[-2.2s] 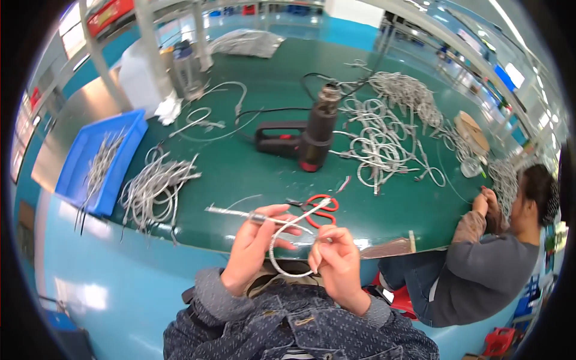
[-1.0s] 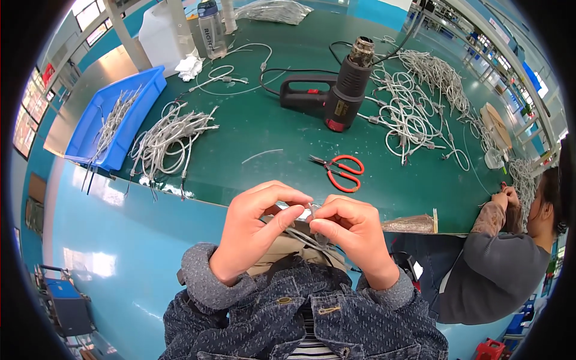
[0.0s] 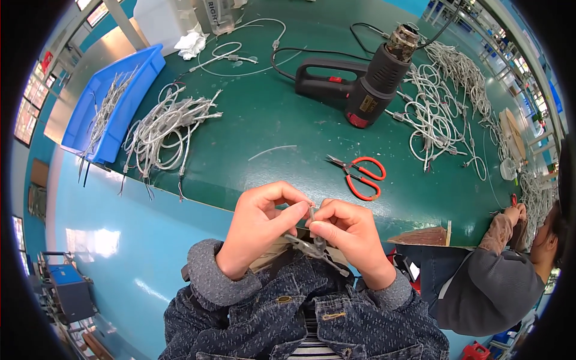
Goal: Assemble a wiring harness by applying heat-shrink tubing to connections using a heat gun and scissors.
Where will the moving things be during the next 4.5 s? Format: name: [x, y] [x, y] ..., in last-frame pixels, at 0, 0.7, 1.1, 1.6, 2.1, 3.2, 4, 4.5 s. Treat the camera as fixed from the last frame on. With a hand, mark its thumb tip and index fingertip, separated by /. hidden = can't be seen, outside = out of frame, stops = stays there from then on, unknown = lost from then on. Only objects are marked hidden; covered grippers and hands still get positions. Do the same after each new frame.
grey cable with connectors: [313, 247] [315, 246] [298, 242] [276, 246] [279, 250] [287, 271] [299, 265] [304, 258]
left hand: [304, 207]/[308, 205] [297, 214]/[295, 200] [292, 222]/[286, 209] [245, 188]/[236, 184] [249, 196]/[242, 190] [266, 232]/[255, 222] [291, 225]/[282, 218] [292, 212]/[293, 201]
right hand: [311, 228]/[312, 226] [305, 225]/[310, 227] [295, 229]/[303, 224] [360, 273]/[349, 248] [259, 217]/[253, 221] [273, 231]/[274, 240] [298, 217]/[296, 225] [306, 210]/[303, 215]

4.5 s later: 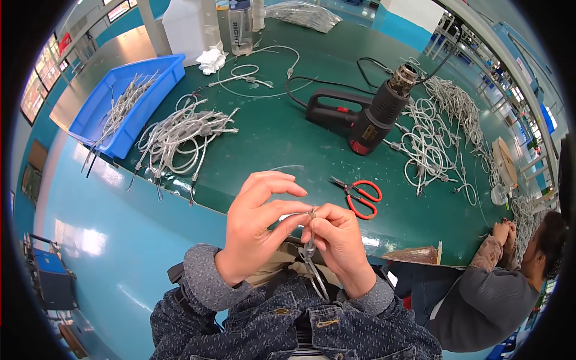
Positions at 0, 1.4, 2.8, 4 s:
grey cable with connectors: [310, 261] [301, 255] [294, 238] [299, 251]
red-handled scissors: [357, 195] [357, 195] [357, 195] [328, 208]
clear heat-shrink tubing: [285, 166] [285, 166] [317, 192] [315, 185]
left hand: [301, 219]/[305, 208] [301, 221]/[305, 203] [313, 199]/[317, 191] [310, 183]/[309, 185]
right hand: [312, 219]/[309, 224] [305, 218]/[290, 221] [322, 198]/[325, 193] [311, 212]/[318, 195]

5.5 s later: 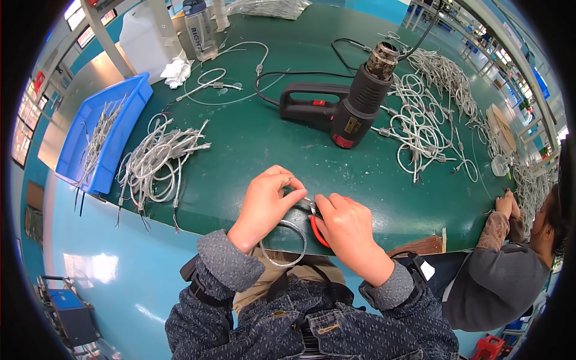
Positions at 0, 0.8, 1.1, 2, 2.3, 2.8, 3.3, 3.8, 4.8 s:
grey cable with connectors: [284, 265] [295, 297] [298, 298] [284, 262] [284, 263] [282, 264] stops
red-handled scissors: [316, 220] [344, 196] stops
clear heat-shrink tubing: [308, 200] hidden hidden hidden [282, 206] stops
left hand: [301, 194]/[299, 186] [298, 200]/[299, 211] [297, 202]/[304, 210] [275, 227]/[275, 229] [276, 228]/[276, 228] [275, 230]/[275, 230] [276, 230]/[277, 231] [281, 235]/[280, 231] [277, 237]/[277, 233]
right hand: [318, 219]/[320, 201] [302, 213]/[307, 210] [307, 209]/[309, 206] [305, 219]/[303, 219] [300, 217]/[294, 219] [298, 219]/[291, 221] [299, 219]/[292, 222] [297, 225]/[296, 222] [307, 229]/[301, 219]

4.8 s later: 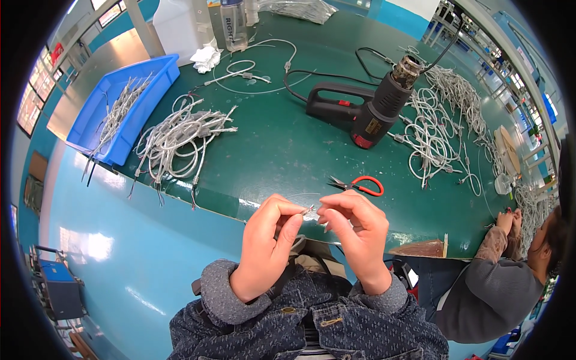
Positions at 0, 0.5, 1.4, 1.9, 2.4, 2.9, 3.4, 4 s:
grey cable with connectors: [299, 241] [305, 175] [388, 63] stops
left hand: [301, 216]/[300, 213] [313, 135]/[317, 131] [382, 62]/[382, 61] [385, 65]/[384, 65] [386, 65]/[385, 64] [383, 65]/[383, 65] stops
right hand: [328, 212]/[325, 202] [397, 184]/[393, 173] [389, 194]/[387, 189] [386, 195]/[384, 190] stops

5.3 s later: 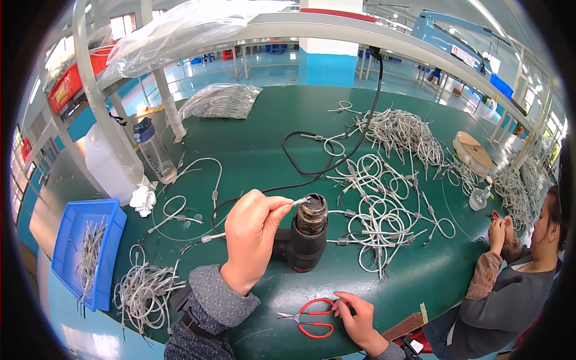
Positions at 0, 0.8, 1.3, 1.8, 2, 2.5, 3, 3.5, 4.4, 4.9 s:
grey cable with connectors: [297, 202] [258, 253] [225, 287] [96, 250] hidden hidden hidden hidden hidden hidden
grey cable with connectors: hidden hidden hidden hidden hidden [375, 231] [425, 235] [464, 339] outside outside
left hand: [288, 208]/[285, 203] [250, 259]/[250, 243] [220, 295]/[219, 285] [98, 263]/[98, 251] [122, 274]/[117, 261] [202, 344]/[194, 326] [256, 348]/[257, 334] outside/[351, 327] outside outside

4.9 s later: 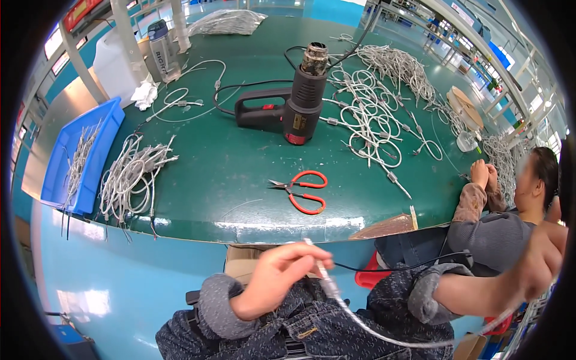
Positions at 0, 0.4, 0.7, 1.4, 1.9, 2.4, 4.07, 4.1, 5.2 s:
grey cable with connectors: [396, 341] [289, 289] [284, 294] [287, 288] [264, 280] [268, 288] [275, 301] [277, 301] [266, 291]
left hand: [310, 262]/[325, 247] [268, 232]/[260, 226] [268, 228]/[260, 221] [254, 221]/[267, 230] [254, 223]/[265, 225] [257, 225]/[263, 222] [256, 238]/[260, 235] [256, 238]/[260, 235] [257, 246]/[256, 237]

